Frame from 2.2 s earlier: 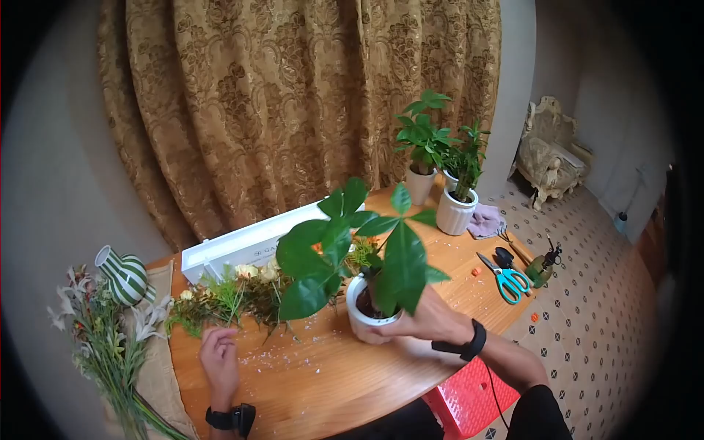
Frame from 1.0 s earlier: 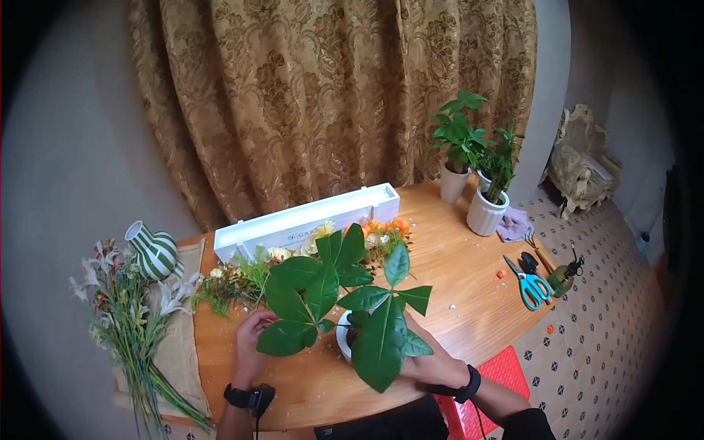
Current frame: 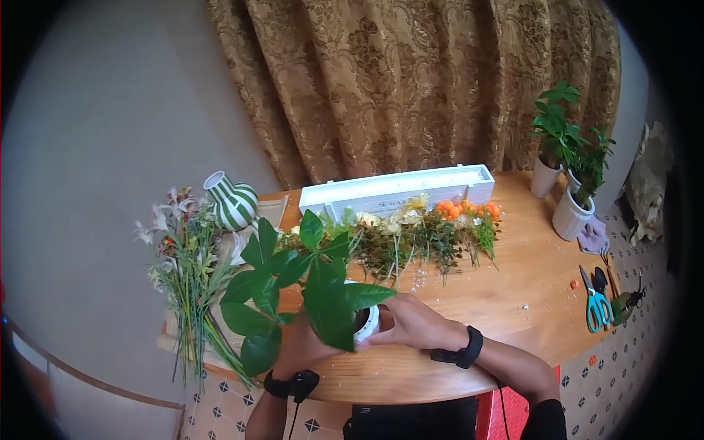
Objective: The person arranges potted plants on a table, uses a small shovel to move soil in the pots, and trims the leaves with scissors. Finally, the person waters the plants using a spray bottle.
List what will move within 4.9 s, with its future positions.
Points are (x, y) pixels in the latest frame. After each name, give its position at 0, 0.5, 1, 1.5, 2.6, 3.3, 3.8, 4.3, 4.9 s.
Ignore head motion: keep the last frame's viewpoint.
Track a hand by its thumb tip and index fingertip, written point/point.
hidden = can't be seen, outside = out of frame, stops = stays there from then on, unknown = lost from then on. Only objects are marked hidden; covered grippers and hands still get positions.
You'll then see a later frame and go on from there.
broad-leaf money tree in ribbed white pot: (336, 308) (344, 304) (345, 298) (342, 297) (344, 294) (375, 303) (387, 308) (388, 311) (491, 296)
lucky bamboo in ribbed white pot: (580, 196) (580, 196) (580, 196) (580, 196) (567, 245) (466, 302) (464, 297) (465, 295) (577, 316)
left hand: (357, 347)/(340, 301) (372, 336)/(350, 294) (371, 331)/(350, 288) (372, 331)/(349, 285) (371, 330)/(349, 292) (399, 347)/(367, 287) (412, 348)/(383, 297) (411, 347)/(383, 298) (502, 346)/(486, 287)
right hand: (364, 345)/(359, 298) (381, 334)/(374, 282) (517, 256)/(523, 230) (575, 211)/(597, 198) (553, 287)/(572, 224) (458, 356)/(477, 282) (458, 347)/(476, 272) (459, 344)/(478, 271) (558, 363)/(587, 298)

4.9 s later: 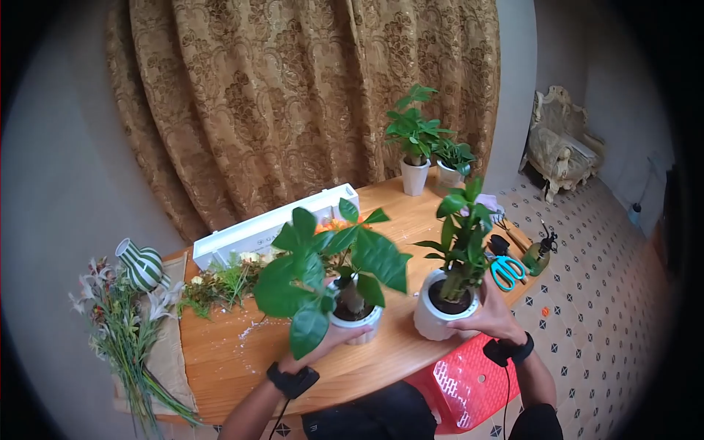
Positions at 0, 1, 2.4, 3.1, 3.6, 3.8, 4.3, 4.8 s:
broad-leaf money tree in ribbed white pot: (348, 291) (385, 252) (385, 252) (384, 253) stops
lucky bamboo in ribbed white pot: (453, 284) (323, 347) (308, 301) (307, 294) (304, 294) (303, 295) stops
left hand: (376, 331)/(347, 285) (296, 315)/(299, 295) (327, 343)/(304, 295) (331, 329)/(297, 289) (330, 328)/(294, 288) (328, 329)/(293, 289) stops
right hand: (447, 330)/(459, 265) (343, 392)/(329, 316) (405, 290)/(418, 255) (382, 294)/(388, 245) (383, 302)/(392, 243) (383, 299)/(390, 246) (383, 300)/(388, 251) (404, 293)/(404, 235)

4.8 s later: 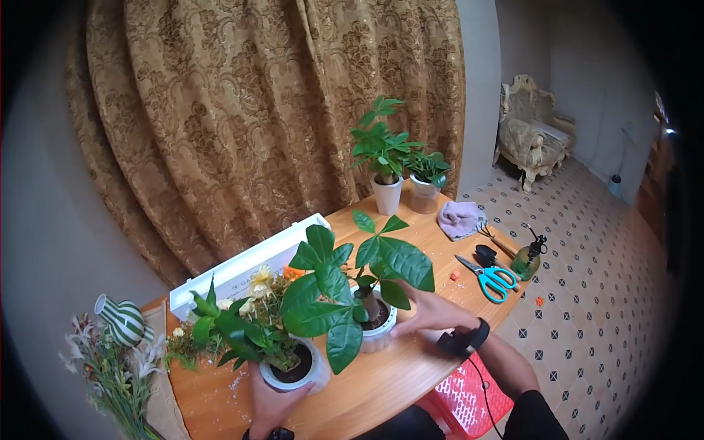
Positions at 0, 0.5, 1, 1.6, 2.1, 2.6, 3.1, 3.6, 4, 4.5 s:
bushy money tree in smooth tapered pot: (386, 166) (386, 166) (383, 167) (380, 166) (392, 85) (39, 135) outside (199, 415) (196, 407) (184, 396)
left hand: (316, 385)/(269, 345) (312, 385)/(272, 351) (310, 383)/(280, 356) (314, 382)/(284, 351) (311, 391)/(271, 352) outside/(177, 383) outside/(165, 416) outside/(240, 426) (246, 433)/(230, 420) (240, 427)/(223, 411)
right hand: (391, 336)/(383, 272) (388, 202)/(411, 179) (374, 192)/(396, 171) (372, 189)/(383, 173) (388, 119)/(393, 91) (40, 227)/(80, 148) outside/(152, 417) outside outside/(224, 418) (224, 432)/(215, 403)

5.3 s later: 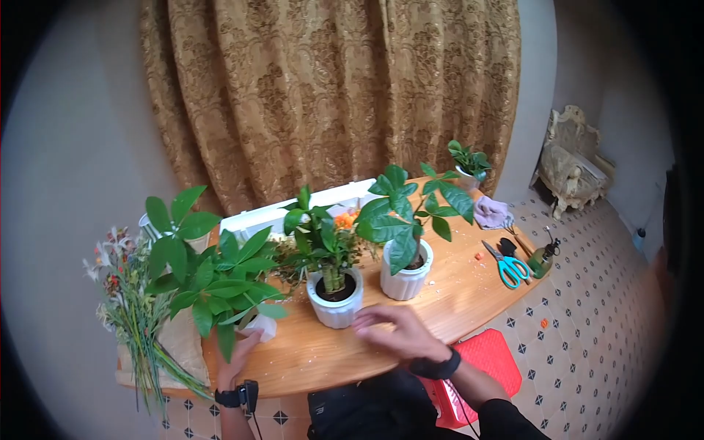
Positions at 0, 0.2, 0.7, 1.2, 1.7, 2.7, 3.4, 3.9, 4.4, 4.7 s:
lucky bamboo in ribbed white pot: (332, 275) (332, 275) (332, 275) (332, 275) (332, 275) (332, 275) (332, 275) (332, 275) (329, 277) (316, 281)
bushy money tree in smooth tapered pot: (223, 295) (224, 294) (223, 293) (222, 293) (217, 293) (205, 301) stops
left hand: (261, 330)/(247, 316) (259, 330)/(244, 313) (265, 327)/(250, 309) (260, 326)/(244, 307) (257, 326)/(242, 307) (243, 331)/(228, 313) (248, 332)/(233, 314) (250, 341)/(232, 322) stops
right hand: (362, 337)/(356, 316) (434, 277)/(442, 259) (402, 281)/(421, 236) (402, 280)/(424, 233) (404, 280)/(425, 231) (406, 283)/(424, 234) (407, 283)/(426, 235) (377, 319)/(388, 278) (344, 323)/(346, 281) (334, 326)/(335, 284)

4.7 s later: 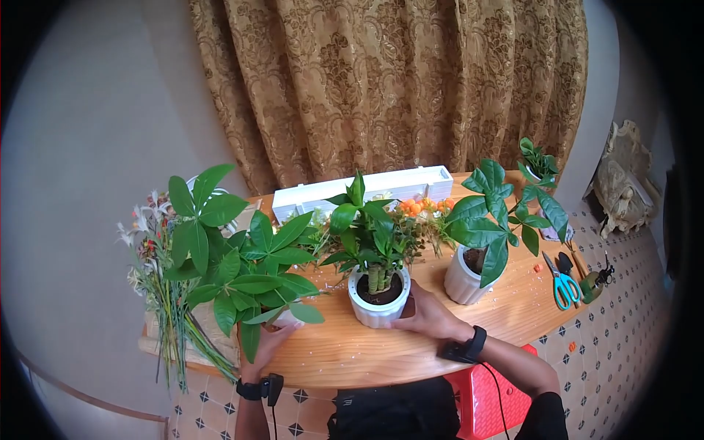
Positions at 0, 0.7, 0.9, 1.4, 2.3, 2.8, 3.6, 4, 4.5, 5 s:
left hand: (297, 329)/(278, 306) (297, 335)/(280, 312) (294, 329)/(281, 306) (289, 316)/(270, 292) (285, 316)/(282, 304) (288, 315)/(281, 304) (289, 317)/(273, 293) (293, 313)/(289, 304) unknown
right hand: (388, 327)/(396, 279) (475, 305)/(485, 285) (504, 288)/(522, 266) (477, 288)/(497, 245) (472, 291)/(490, 247) (474, 293)/(490, 249) (476, 290)/(493, 248) (498, 286)/(516, 242) (534, 184)/(552, 190) (524, 176)/(543, 176)

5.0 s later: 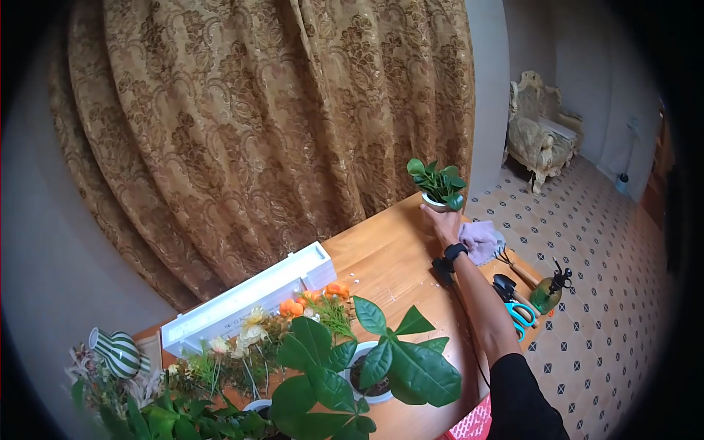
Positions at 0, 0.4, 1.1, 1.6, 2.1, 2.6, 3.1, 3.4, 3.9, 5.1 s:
bushy money tree in smooth tapered pot: hidden hidden hidden hidden hidden outside outside (153, 435) outside outside
small round-leaf plant in clear pot: (439, 196) (431, 199) (431, 273) (473, 341) (475, 345) (475, 342) (476, 332) (476, 330) (477, 339) (480, 339)
right hand: (422, 208)/(447, 195) (420, 211)/(435, 199) (423, 295)/(422, 265) (453, 361)/(458, 318) (478, 364)/(488, 308) (462, 358)/(488, 307) (469, 349)/(485, 299) (469, 350)/(484, 298) (473, 351)/(487, 299) (474, 343)/(487, 295)

